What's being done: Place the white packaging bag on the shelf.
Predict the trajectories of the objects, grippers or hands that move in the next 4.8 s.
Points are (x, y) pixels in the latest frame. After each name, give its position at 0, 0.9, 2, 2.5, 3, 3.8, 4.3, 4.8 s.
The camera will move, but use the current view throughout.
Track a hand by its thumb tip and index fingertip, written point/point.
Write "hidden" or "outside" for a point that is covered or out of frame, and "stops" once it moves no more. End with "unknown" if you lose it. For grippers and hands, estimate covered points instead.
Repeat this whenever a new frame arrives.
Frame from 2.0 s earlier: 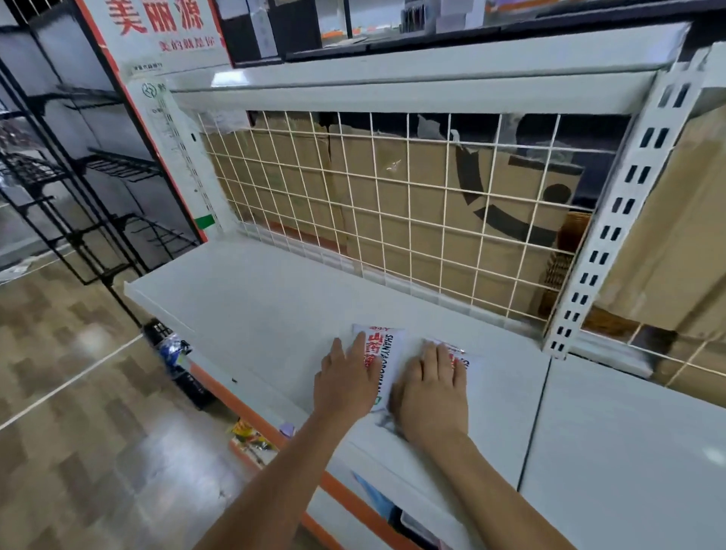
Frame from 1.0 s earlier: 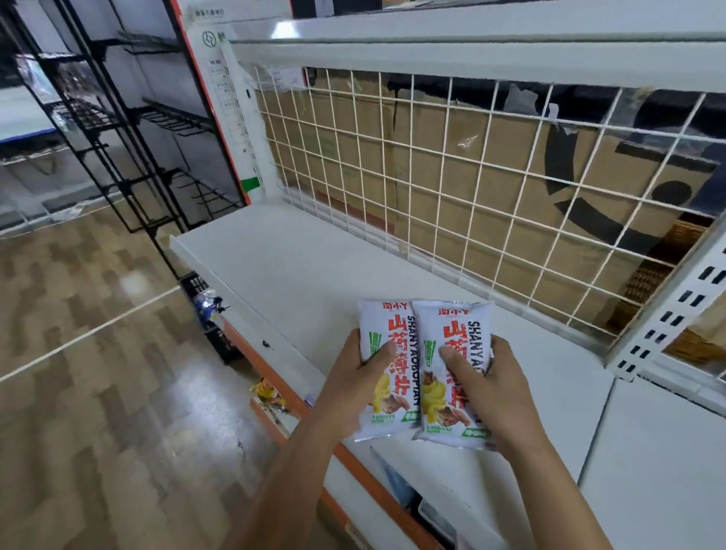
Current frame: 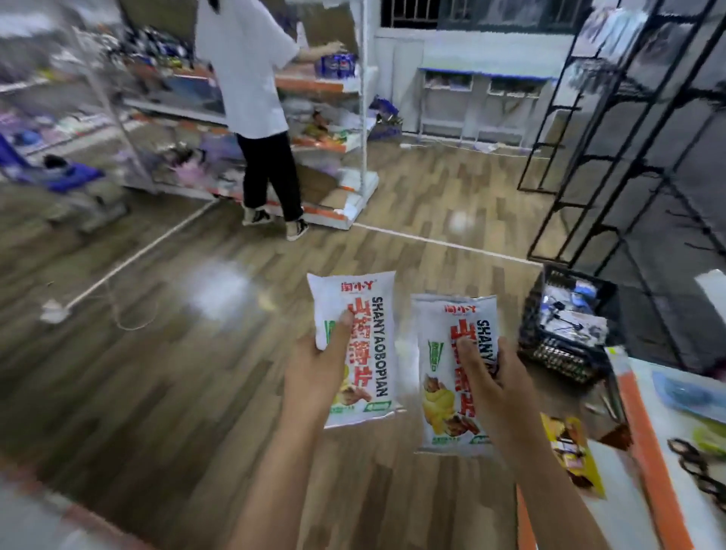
white yam chip bag: (356, 348) (49, 268) outside hidden hidden hidden hidden hidden
white yam chip bag: (457, 372) (149, 241) outside outside outside hidden hidden hidden
left hand: (349, 309)/(356, 349) (28, 259)/(55, 269) unknown
right hand: (457, 336)/(456, 352) (134, 226)/(141, 238) outside outside outside unknown

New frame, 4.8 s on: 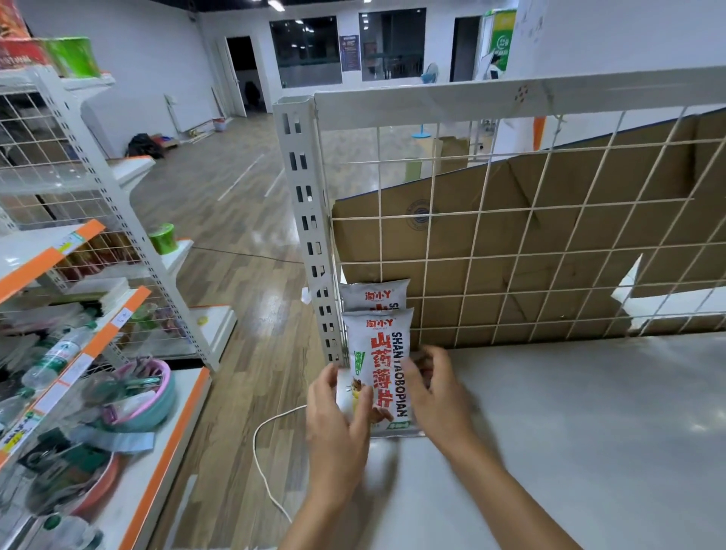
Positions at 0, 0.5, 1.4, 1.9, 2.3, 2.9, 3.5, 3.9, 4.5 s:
white yam chip bag: (380, 369) (379, 343) stops
left hand: (370, 384)/(340, 364) (490, 424)/(491, 390) outside outside outside outside outside outside outside
right hand: (397, 360)/(411, 352) (609, 439)/(606, 425) outside outside outside outside outside outside outside

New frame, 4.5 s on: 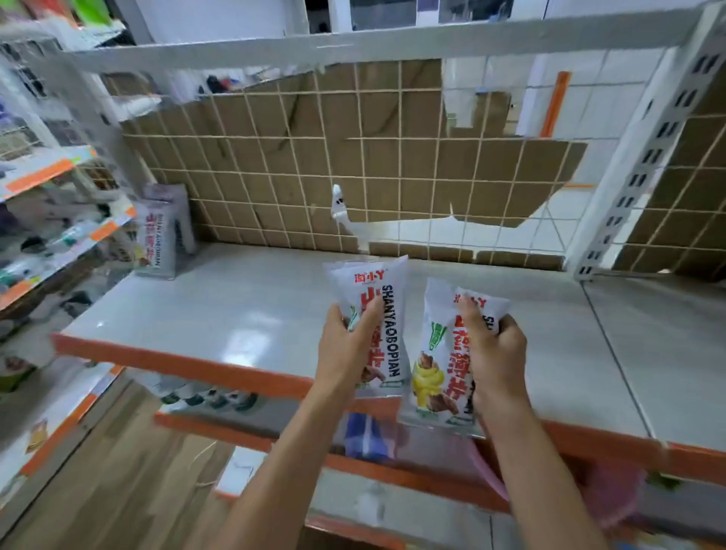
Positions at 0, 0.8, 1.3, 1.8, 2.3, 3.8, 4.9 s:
white yam chip bag: (373, 325) (131, 289) (109, 263) (122, 262) (128, 233) (128, 233) hidden
white yam chip bag: (453, 356) (218, 290) (175, 281) (142, 278) (111, 281) (103, 286) hidden
left hand: (382, 301)/(373, 312) (114, 254)/(130, 290) (104, 232)/(117, 260) (128, 229)/(133, 244) (89, 237)/(123, 252) (100, 242)/(101, 236) (403, 424)/(420, 400)
right hand: (460, 296)/(462, 311) (207, 242)/(224, 259) (171, 237)/(185, 256) (145, 237)/(163, 254) (113, 240)/(127, 254) (157, 255)/(186, 259) outside

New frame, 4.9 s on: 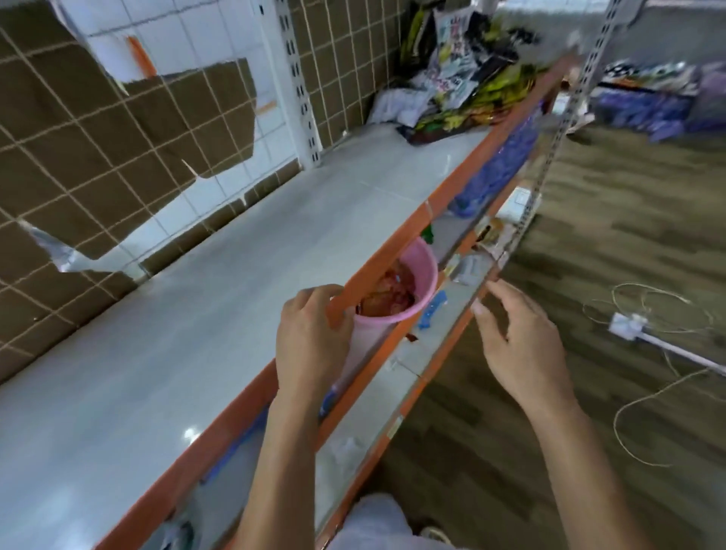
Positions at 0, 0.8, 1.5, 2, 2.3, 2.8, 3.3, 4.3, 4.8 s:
white yam chip bag: (399, 107) (399, 107) (411, 97) (407, 111) (405, 108) (373, 115) (326, 172) (72, 324) outside
white yam chip bag: (454, 43) (454, 43) (454, 43) (450, 42) (450, 41) (417, 83) (364, 143) (181, 280) (73, 387)
left hand: (347, 303)/(339, 282) (413, 157)/(400, 136) (415, 91)/(387, 87) (415, 86)/(385, 98) (414, 103)/(382, 94) (366, 89)/(368, 89) (304, 150)/(334, 134) (78, 318)/(102, 328) outside
right hand: (476, 304)/(483, 277) (487, 151)/(499, 140) (462, 67)/(473, 52) (442, 43)/(461, 47) (441, 48)/(454, 40) (405, 71)/(406, 74) (356, 127)/(340, 133) (157, 264)/(145, 276) (30, 396)/(20, 386)

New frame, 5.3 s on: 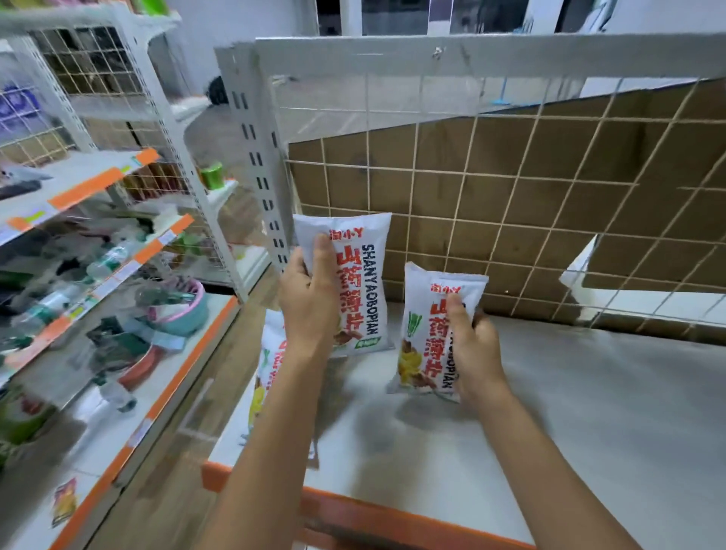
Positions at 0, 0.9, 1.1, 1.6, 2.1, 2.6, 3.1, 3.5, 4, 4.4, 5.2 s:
white yam chip bag: (347, 284) (349, 325) (358, 315) (384, 314) (378, 313) (381, 294) stops
white yam chip bag: (438, 332) (384, 258) (385, 249) stops
left hand: (322, 232)/(332, 258) (336, 264)/(336, 292) (346, 256)/(344, 283) (341, 272)/(338, 261) (333, 306)/(335, 305) (418, 314)/(421, 299) outside outside outside outside outside
right hand: (447, 293)/(435, 308) (403, 255)/(399, 273) (446, 264)/(426, 274) (393, 273)/(406, 293) (383, 280)/(411, 295) (551, 380)/(578, 369) outside unknown

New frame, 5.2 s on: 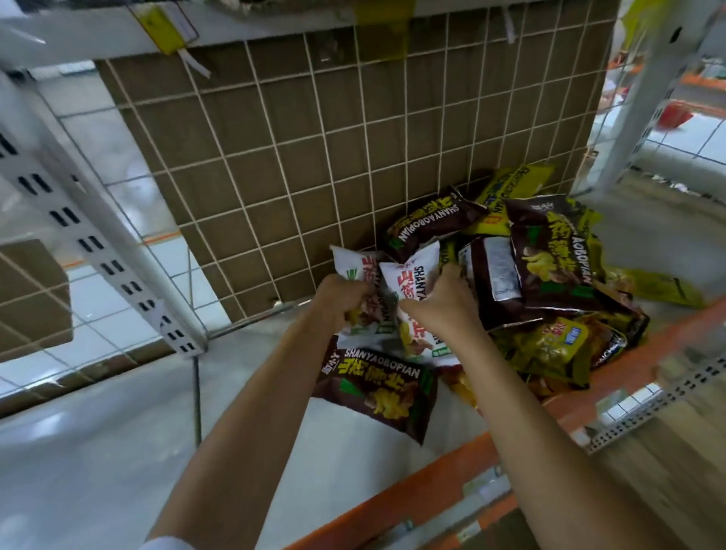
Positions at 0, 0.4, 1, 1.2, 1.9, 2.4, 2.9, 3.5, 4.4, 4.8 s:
white yam chip bag: (365, 293) (282, 299) outside outside hidden hidden outside hidden outside outside
white yam chip bag: (420, 304) (380, 292) outside outside outside outside outside outside stops
left hand: (377, 291)/(366, 298) (275, 278)/(287, 284) outside outside unknown
right hand: (398, 301)/(434, 280) (354, 288)/(370, 264) outside outside outside outside outside outside outside outside

